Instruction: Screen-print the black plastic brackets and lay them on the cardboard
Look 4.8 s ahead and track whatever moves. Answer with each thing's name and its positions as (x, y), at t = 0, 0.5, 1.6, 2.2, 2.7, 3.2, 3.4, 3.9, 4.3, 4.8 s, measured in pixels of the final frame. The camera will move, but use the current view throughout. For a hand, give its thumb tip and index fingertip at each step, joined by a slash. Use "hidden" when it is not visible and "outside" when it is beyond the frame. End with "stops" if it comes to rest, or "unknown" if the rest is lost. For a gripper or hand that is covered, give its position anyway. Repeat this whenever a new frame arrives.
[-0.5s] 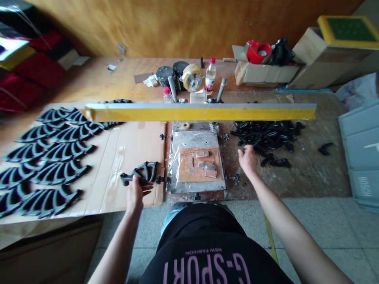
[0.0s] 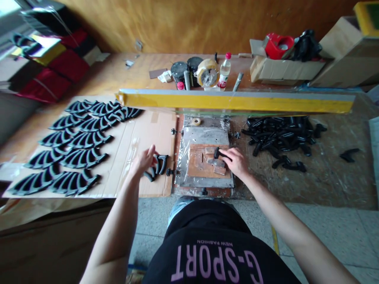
hinged screen-printing frame: (236, 102) (212, 156) (209, 157) (239, 106) (245, 102) (245, 102) (245, 102) (213, 155) (208, 156) (207, 156)
small squeegee: hidden (209, 122) (207, 141) hidden hidden hidden hidden (210, 124) (207, 142) (208, 161)
black plastic bracket: (223, 154) hidden hidden (209, 156) (141, 177) (141, 179) (131, 182) stops
black plastic bracket: hidden hidden hidden hidden (254, 145) (259, 152) (213, 156) hidden hidden hidden
left hand: (155, 146)/(158, 153) (172, 148)/(179, 146) (181, 159)/(178, 152) (163, 123)/(177, 121) (146, 173)/(156, 174) (145, 174)/(146, 186) (155, 140)/(161, 142) (171, 150)/(179, 148) (184, 163)/(183, 157) (184, 163)/(184, 160)

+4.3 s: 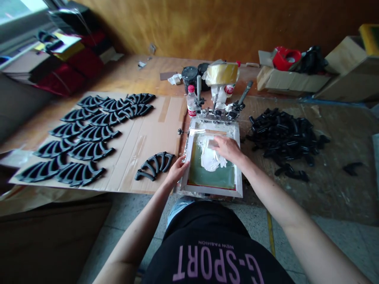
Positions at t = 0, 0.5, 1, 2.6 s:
hinged screen-printing frame: (213, 158) (212, 158) (218, 159) (212, 113)
small squeegee: (213, 144) (212, 163) (219, 127) (219, 127)
left hand: (189, 162)/(187, 157) (190, 162)/(189, 160) (178, 147)/(185, 147) unknown
right hand: (214, 148)/(212, 144) (219, 165)/(212, 165) (236, 122)/(236, 114) (154, 166)/(157, 157)

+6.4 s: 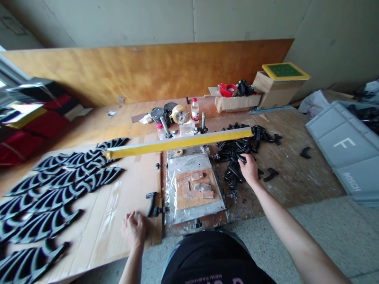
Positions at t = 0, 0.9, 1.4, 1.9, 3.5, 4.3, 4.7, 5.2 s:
hinged screen-printing frame: (181, 144) (205, 149) (197, 181) (197, 182) (210, 135) (199, 182) stops
small squeegee: (187, 130) (187, 130) (191, 160) (193, 182) (186, 127) (186, 127) (197, 186) (193, 170)
black plastic bracket: (242, 159) (193, 180) hidden hidden (142, 204) (137, 203) stops
left hand: (140, 213)/(136, 211) (139, 155)/(154, 158) (172, 189)/(168, 182) (171, 189)/(168, 183) (149, 190)/(148, 192) (168, 192)/(165, 185) (170, 193)/(168, 187) (169, 192)/(166, 184)
right hand: (240, 160)/(239, 155) (193, 194)/(189, 185) (193, 165)/(192, 158) (200, 184)/(196, 186) (222, 169)/(221, 167) (213, 157)/(212, 151) (202, 184)/(196, 188) (191, 177)/(185, 171)

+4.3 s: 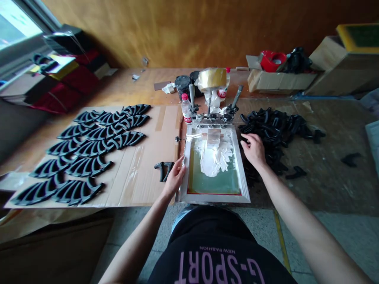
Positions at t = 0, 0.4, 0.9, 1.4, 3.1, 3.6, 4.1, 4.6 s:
hinged screen-printing frame: (214, 163) (213, 163) (214, 163) (244, 110) (218, 162) (212, 162) (213, 163) (242, 120)
small squeegee: (214, 137) (215, 167) (214, 151) hidden (214, 129) (214, 166) (215, 165) (214, 102)
black plastic bracket: hidden hidden hidden (215, 164) (153, 176) stops
left hand: (188, 167)/(184, 159) (188, 168)/(186, 161) (188, 167)/(184, 158) (162, 117)/(179, 119) (178, 157)/(184, 155) (188, 169)/(185, 162) (188, 168)/(185, 161) (164, 121)/(178, 119)
right hand: (239, 142)/(239, 135) (222, 166)/(215, 169) (212, 157)/(207, 150) (225, 157)/(229, 156) (243, 144)/(239, 142) (221, 166)/(215, 169) (213, 168)/(209, 165) (235, 139)/(237, 142)

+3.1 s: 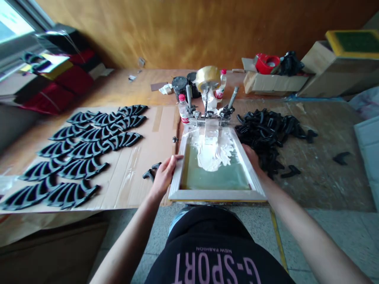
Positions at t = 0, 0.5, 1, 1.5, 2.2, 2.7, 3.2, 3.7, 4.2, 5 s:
hinged screen-printing frame: (215, 162) (210, 162) (210, 163) (238, 120) (234, 113) (234, 113) (216, 160) (210, 162) (210, 162) (242, 114)
small squeegee: (211, 129) (211, 165) (212, 165) (211, 102) (211, 102) (211, 102) (211, 102) (210, 163) (211, 167) hidden
black plastic bracket: hidden hidden hidden (214, 163) (151, 173) (145, 179) stops
left hand: (176, 157)/(181, 155) (186, 169)/(183, 162) (185, 168)/(182, 161) (161, 120)/(175, 119) (156, 171)/(160, 176) unknown
right hand: (240, 144)/(236, 143) (218, 166)/(213, 168) (211, 167)/(206, 165) (232, 139)/(234, 142) (238, 162)/(232, 161) (216, 163)/(210, 162) (239, 141)/(235, 139) (217, 163)/(213, 165) (212, 169)/(210, 169) (214, 162)/(216, 164)

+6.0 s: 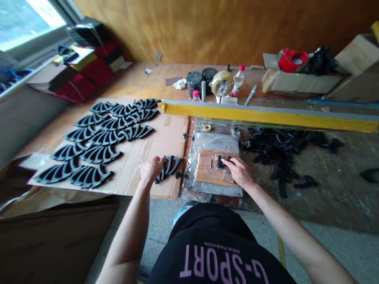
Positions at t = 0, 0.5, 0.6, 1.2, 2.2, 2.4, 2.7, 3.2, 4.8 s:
nested bunch of black brackets: hidden (162, 168) (162, 168) (160, 165) (152, 155) (139, 150) (136, 149) stops
left hand: (165, 158)/(163, 163) (166, 177)/(163, 171) (168, 177)/(165, 169) (162, 171)/(162, 166) (152, 166)/(150, 159) (141, 159)/(138, 152) (139, 157)/(134, 149) (144, 162)/(139, 154) unknown
right hand: (231, 166)/(222, 161) (204, 166)/(200, 165) (181, 168)/(178, 169) (163, 173)/(166, 169) (158, 176)/(153, 166) (161, 180)/(153, 170) (164, 181)/(157, 174) (169, 185)/(158, 175) (257, 129)/(258, 125)

